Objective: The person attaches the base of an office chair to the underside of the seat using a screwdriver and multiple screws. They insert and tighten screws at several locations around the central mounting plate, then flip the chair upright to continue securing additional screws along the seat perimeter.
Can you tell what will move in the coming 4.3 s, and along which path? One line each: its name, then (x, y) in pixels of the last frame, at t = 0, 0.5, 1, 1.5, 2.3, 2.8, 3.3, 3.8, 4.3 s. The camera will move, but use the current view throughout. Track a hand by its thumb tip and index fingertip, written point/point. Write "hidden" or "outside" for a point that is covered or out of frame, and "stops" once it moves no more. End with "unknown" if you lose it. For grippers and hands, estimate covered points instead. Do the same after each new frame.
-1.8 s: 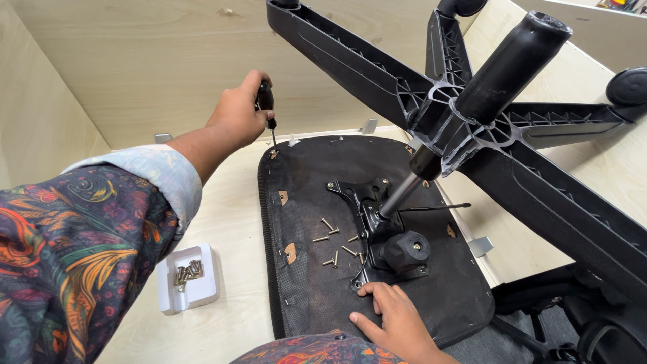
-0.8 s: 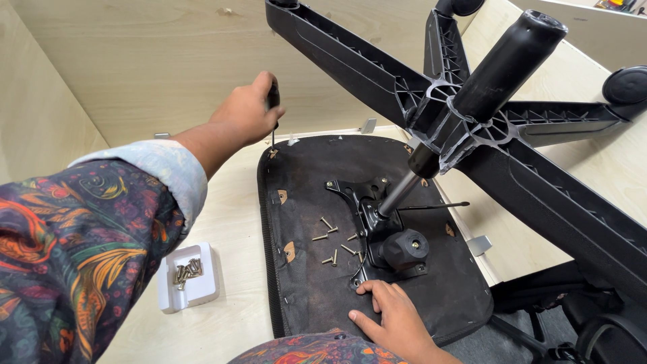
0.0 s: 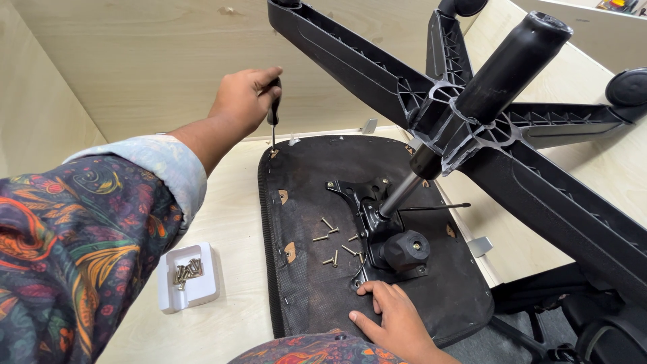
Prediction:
left hand: (275, 90)/(278, 69) (285, 86)/(278, 69) (294, 95)/(287, 71) (295, 85)/(292, 82) (288, 82)/(286, 78) (289, 85)/(290, 77) (288, 86)/(272, 76) (284, 92)/(282, 80) (294, 92)/(279, 82)
right hand: (352, 317)/(359, 290) (351, 318)/(356, 292) (351, 320)/(356, 294) (351, 319)/(357, 293) (353, 318)/(358, 292) (354, 316)/(358, 292) (391, 290)/(398, 310) stops

